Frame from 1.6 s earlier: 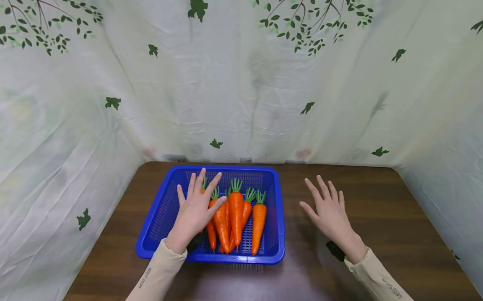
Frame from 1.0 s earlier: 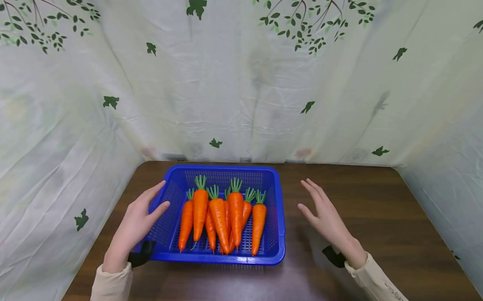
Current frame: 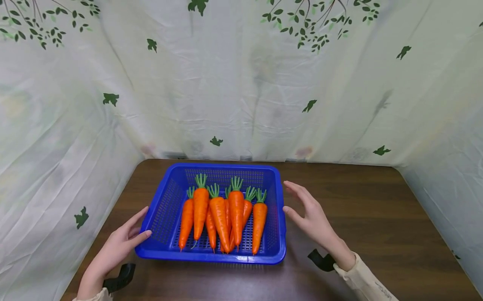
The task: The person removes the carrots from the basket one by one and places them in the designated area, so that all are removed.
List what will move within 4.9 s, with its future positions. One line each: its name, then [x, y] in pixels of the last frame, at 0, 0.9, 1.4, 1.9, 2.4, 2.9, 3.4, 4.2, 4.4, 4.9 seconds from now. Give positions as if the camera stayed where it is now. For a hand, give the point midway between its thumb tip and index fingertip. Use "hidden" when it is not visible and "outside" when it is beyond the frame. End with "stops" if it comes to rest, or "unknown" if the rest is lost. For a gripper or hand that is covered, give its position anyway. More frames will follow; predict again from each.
right hand: [277, 196] [260, 191] [252, 187] [242, 183] [234, 189] [227, 193] [225, 196] stops

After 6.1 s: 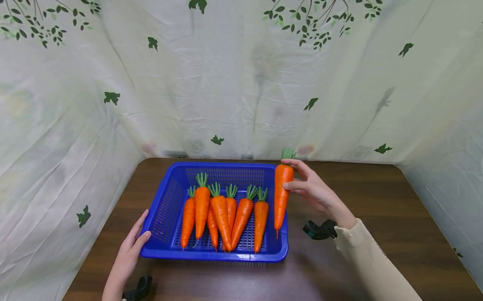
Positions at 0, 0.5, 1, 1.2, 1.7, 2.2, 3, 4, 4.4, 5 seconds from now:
orange carrot with green top: [281, 193] [312, 190] [319, 191] [319, 192] [317, 192] [312, 192] [307, 195] [306, 196] [306, 196] [302, 195]
right hand: [276, 173] [307, 172] [314, 174] [314, 174] [310, 175] [302, 175] [297, 182] stops

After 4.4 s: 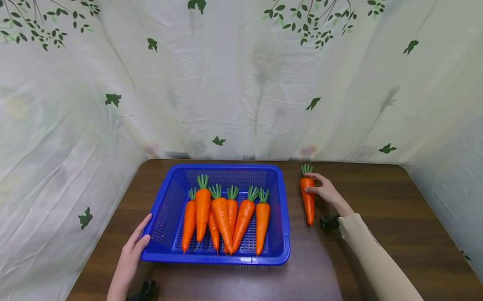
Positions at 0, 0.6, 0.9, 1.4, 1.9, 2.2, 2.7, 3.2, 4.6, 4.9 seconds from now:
right hand: [298, 182] [297, 182] [298, 182] [298, 181] [303, 177] [304, 174] [302, 171] [294, 167] [273, 168] [267, 169]

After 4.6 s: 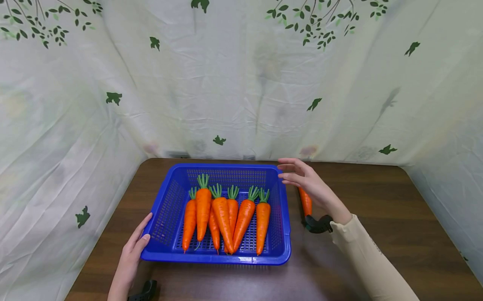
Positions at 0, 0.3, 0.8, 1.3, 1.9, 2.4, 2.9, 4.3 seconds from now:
right hand: [274, 168] [268, 169] [255, 172] [244, 177] [234, 183] [227, 186] [221, 192] [211, 202]

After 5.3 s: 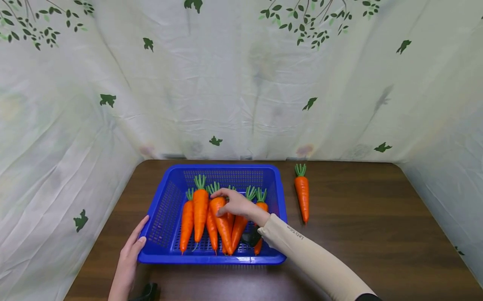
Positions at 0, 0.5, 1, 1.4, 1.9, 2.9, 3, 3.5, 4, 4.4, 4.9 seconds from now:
orange carrot with green top: [221, 221] [223, 219] [224, 212] [226, 204] [238, 199] [265, 195] [267, 196] [277, 196] [289, 196] [296, 197] [306, 196]
right hand: [207, 206] [208, 204] [210, 194] [214, 185] [225, 178] [253, 174] [256, 174] [266, 174] [278, 175] [286, 175] [295, 175]

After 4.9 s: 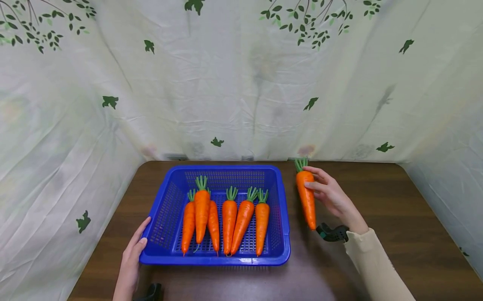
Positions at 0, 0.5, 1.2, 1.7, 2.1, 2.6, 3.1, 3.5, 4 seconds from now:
orange carrot with green top: [307, 196] [313, 197] [318, 197] stops
right hand: [296, 175] [302, 177] [308, 176] [311, 176] stops

